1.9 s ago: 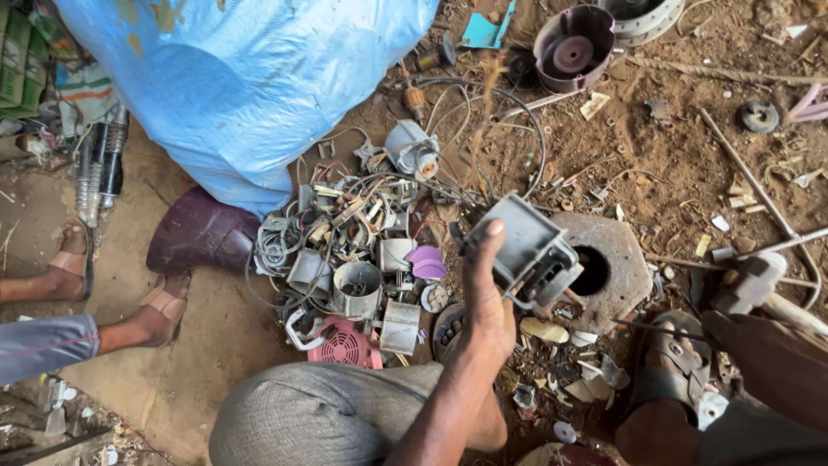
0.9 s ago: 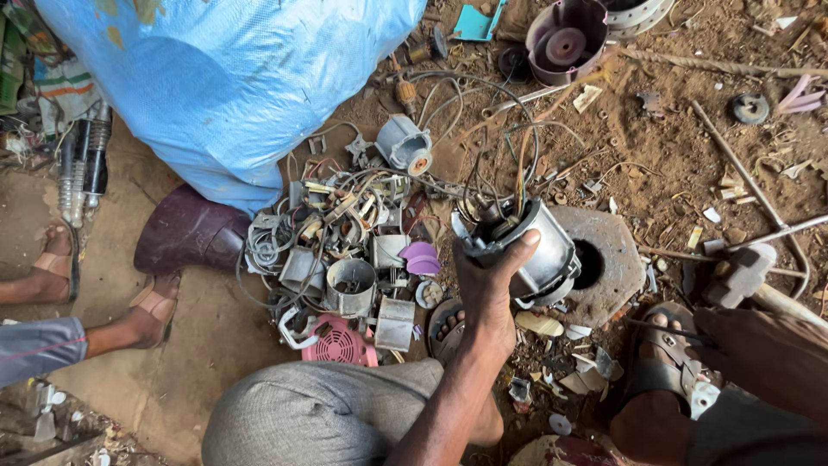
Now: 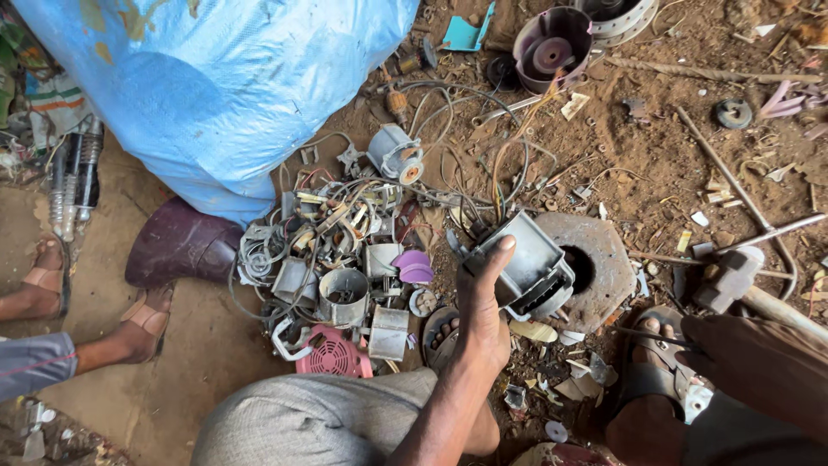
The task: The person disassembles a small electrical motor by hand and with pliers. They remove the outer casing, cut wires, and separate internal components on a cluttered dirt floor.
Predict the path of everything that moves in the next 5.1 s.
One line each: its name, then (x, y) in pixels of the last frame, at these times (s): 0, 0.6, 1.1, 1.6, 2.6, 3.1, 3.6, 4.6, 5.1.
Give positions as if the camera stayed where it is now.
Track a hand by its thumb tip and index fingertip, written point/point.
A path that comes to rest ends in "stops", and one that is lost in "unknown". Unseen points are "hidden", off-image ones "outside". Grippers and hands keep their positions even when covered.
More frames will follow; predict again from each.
gray electric motor with wires: (520, 265) (539, 281) (559, 279) (562, 279) (531, 268) (504, 297) (489, 283) (498, 289) (511, 296)
hammer with wooden handle: (759, 300) (759, 300) (759, 300) (759, 300) (759, 300) (759, 300) (711, 276) (666, 376) (681, 402)
thin screwdriver: (675, 342) (676, 346) (686, 348) (687, 340) (771, 382) stops
left hand: (508, 252)/(502, 238) (567, 302)/(535, 256) (577, 315)/(535, 252) (579, 316)/(539, 252) (506, 246)/(527, 248) (466, 277)/(497, 266) (450, 277)/(477, 256) (458, 282)/(486, 265) (471, 284)/(504, 267)
right hand: (675, 352)/(691, 344) (686, 361)/(701, 352) (688, 368)/(691, 348) (691, 361)/(698, 343) (780, 312)/(770, 297) (739, 307)/(721, 292) (713, 318)/(708, 304) (659, 403)/(673, 371) (670, 436)/(682, 389)

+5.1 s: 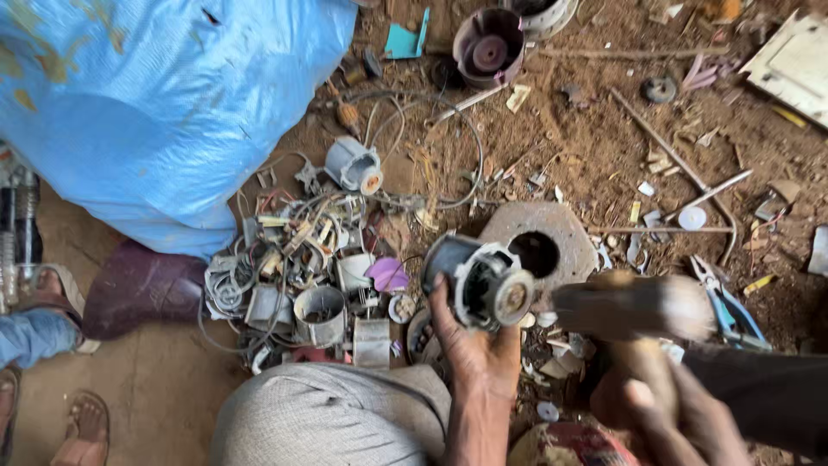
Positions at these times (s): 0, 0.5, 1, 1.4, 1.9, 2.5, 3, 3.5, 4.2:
gray electric motor with wires: (476, 281) (481, 271) (477, 271) (480, 266) (529, 305) (569, 318) (555, 308) (545, 308) (483, 278)
hammer with wooden handle: (643, 352) (675, 323) (586, 373) (559, 362) (596, 374) stops
left hand: (436, 275)/(466, 254) (434, 273)/(469, 250) (429, 275)/(462, 250) (446, 273)/(473, 253) (516, 324)/(517, 269) (526, 299)/(558, 279) (501, 284)/(549, 272) (491, 277)/(543, 266) (434, 275)/(462, 251)
right hand: (638, 386)/(643, 340) (657, 378)/(674, 346) (596, 400)/(603, 377) (590, 412)/(549, 346) (620, 233)/(578, 198) (532, 228)/(520, 236) (522, 227)/(514, 234) (529, 232)/(505, 233) (557, 279)/(555, 279)

